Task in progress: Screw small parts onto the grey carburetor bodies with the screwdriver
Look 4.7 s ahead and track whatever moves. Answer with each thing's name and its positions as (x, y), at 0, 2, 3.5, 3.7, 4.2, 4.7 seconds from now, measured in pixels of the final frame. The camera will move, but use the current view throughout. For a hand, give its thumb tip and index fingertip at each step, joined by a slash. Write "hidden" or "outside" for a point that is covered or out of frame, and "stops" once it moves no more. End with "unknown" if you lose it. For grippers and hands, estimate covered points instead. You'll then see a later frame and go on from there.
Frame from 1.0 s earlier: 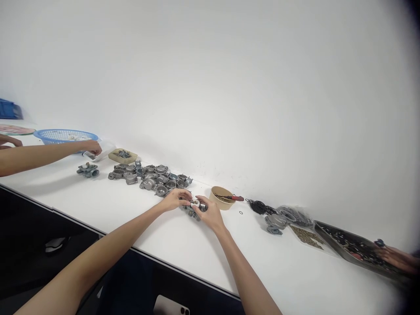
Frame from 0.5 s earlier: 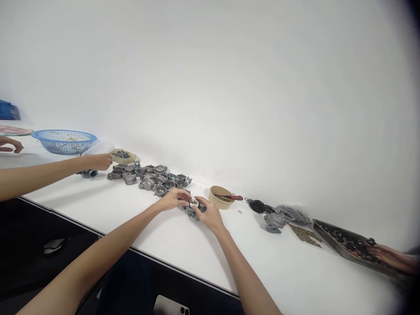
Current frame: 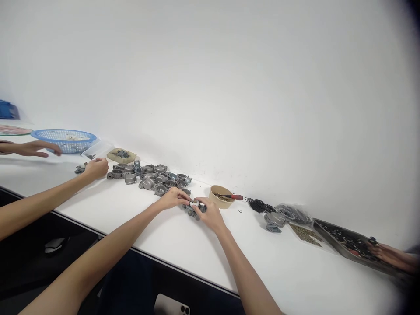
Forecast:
grey carburetor bowl cover: hidden hidden (174, 196) (174, 195) (174, 193) (198, 197)
left hand: (190, 203)/(191, 201) (207, 191)/(208, 185) (170, 203)/(181, 193) (170, 203)/(181, 192) (179, 198)/(180, 189) (202, 203)/(205, 194)
right hand: (194, 205)/(193, 200) (209, 198)/(206, 196) (208, 206)/(209, 194) (207, 207)/(208, 194) (208, 202)/(210, 193) unknown

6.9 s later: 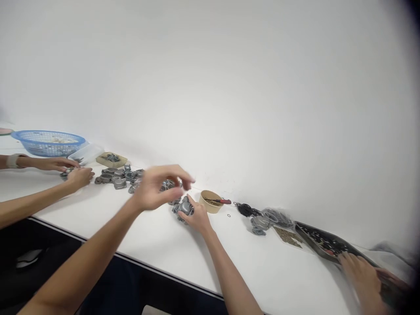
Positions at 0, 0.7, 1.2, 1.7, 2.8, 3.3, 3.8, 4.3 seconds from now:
red-handled screwdriver: (220, 201) (220, 201) (220, 201) (220, 201) (220, 227) stops
left hand: (181, 189)/(184, 181) (181, 219)/(184, 198) (184, 219)/(186, 196) (186, 220)/(189, 200) stops
right hand: (180, 212)/(188, 194) (180, 210)/(187, 194) (186, 204)/(188, 197) (225, 193)/(226, 191) (212, 202)/(212, 201) (211, 204)/(211, 202) (204, 196)/(203, 195) (189, 213)/(188, 214)

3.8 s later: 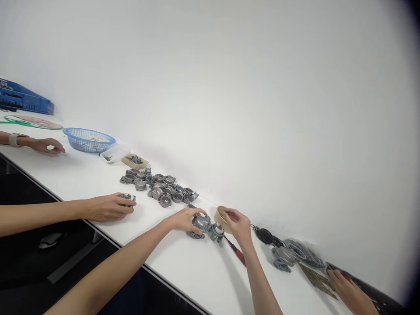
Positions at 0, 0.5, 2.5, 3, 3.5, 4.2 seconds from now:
red-handled screwdriver: (234, 249) (234, 249) (234, 249) (234, 249) (238, 250) (251, 250)
right hand: (224, 212)/(222, 211) (207, 227)/(206, 229) (211, 229)/(208, 226) unknown

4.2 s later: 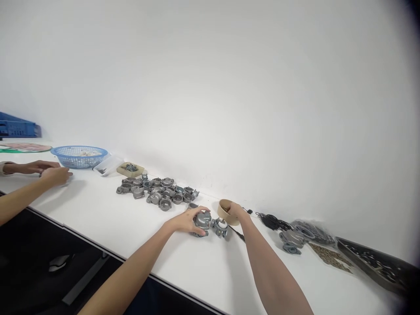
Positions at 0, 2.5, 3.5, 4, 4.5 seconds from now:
silver smartphone: hidden hidden (181, 314) outside hidden

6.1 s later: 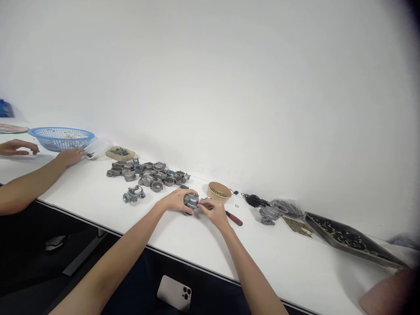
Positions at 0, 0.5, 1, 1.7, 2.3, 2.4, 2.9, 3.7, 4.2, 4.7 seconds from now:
grey carburetor body: (135, 194) (135, 194) (135, 194) (141, 195) (164, 204) stops
left hand: (193, 214)/(199, 197) (193, 213)/(198, 196) (194, 213)/(200, 193) (148, 194)/(145, 191) (162, 197)/(161, 197) (162, 196)/(161, 197) (164, 190)/(165, 190) (166, 197)/(165, 194) (171, 195)/(166, 196) (180, 181)/(174, 184)

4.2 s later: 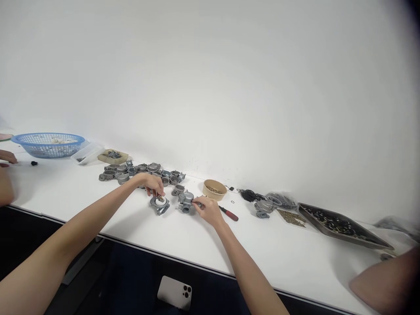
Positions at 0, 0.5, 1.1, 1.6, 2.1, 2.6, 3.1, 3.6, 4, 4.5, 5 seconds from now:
grey carburetor body: (187, 204) (187, 204) (187, 204) (187, 204) (187, 204) (187, 204) (195, 203) (195, 202) (195, 204) stops
grey carburetor bowl cover: (186, 197) (186, 197) (186, 197) (186, 197) (186, 197) (186, 197) (189, 196) (187, 198) (188, 201) (191, 204) (193, 204)
red-handled screwdriver: (224, 211) (224, 211) (224, 211) (224, 211) (224, 211) (224, 211) (224, 211) (234, 196) (223, 196) (221, 197) (220, 198)
grey carburetor body: (159, 205) (159, 204) (159, 206) (126, 187) (73, 174) (74, 174) (68, 178) (68, 178) (68, 178) (68, 178) hidden
left hand: (165, 196)/(160, 197) (174, 181)/(168, 185) (163, 213)/(167, 205) (130, 189)/(133, 180) (75, 174)/(73, 169) (87, 172)/(73, 158) (197, 209)/(199, 195) (189, 211)/(193, 190) (190, 214)/(196, 200) (192, 218)/(199, 201) (194, 217)/(200, 198)
right hand: (195, 203)/(192, 203) (196, 203)/(192, 204) (195, 203)/(192, 204) (195, 203)/(192, 203) (195, 203)/(192, 202) (195, 202)/(192, 202) (223, 196)/(223, 197) (235, 195)/(236, 193) (229, 192)/(231, 191) (226, 193)/(228, 193) (225, 194)/(227, 193)

